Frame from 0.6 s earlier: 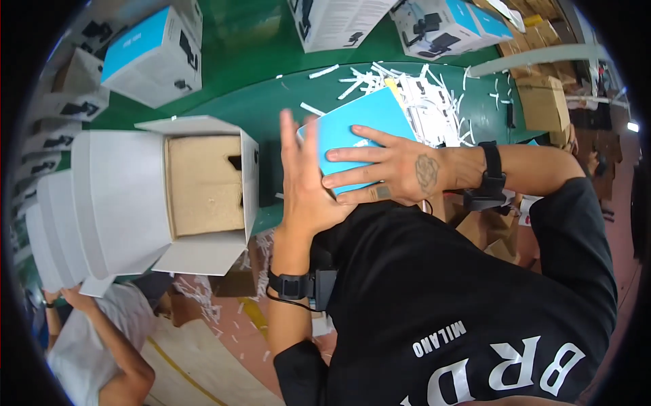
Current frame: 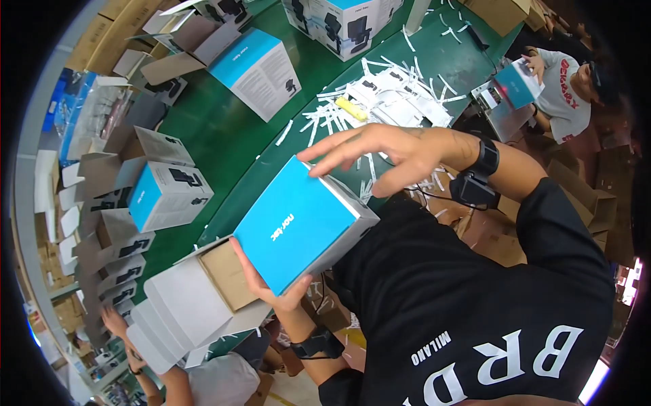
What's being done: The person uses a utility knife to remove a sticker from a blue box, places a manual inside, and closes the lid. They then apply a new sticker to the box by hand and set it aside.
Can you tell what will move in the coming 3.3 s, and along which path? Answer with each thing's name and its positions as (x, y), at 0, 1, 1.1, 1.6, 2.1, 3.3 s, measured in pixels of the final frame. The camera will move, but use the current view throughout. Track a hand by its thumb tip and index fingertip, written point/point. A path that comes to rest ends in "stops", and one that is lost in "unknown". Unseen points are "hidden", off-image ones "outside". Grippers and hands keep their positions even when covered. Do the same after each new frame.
blue and white nor-tec box: (302, 227) (311, 199) (312, 200) (312, 198) (299, 207) (295, 221)
left hand: (307, 276)/(236, 236) (348, 213)/(287, 171) (348, 211)/(286, 170) (347, 208)/(287, 169) (341, 212)/(276, 175) (334, 213)/(280, 196)
right hand: (382, 195)/(316, 176) (342, 212)/(305, 186) (343, 210)/(306, 184) (356, 198)/(304, 186) (356, 214)/(308, 196) (350, 223)/(329, 205)

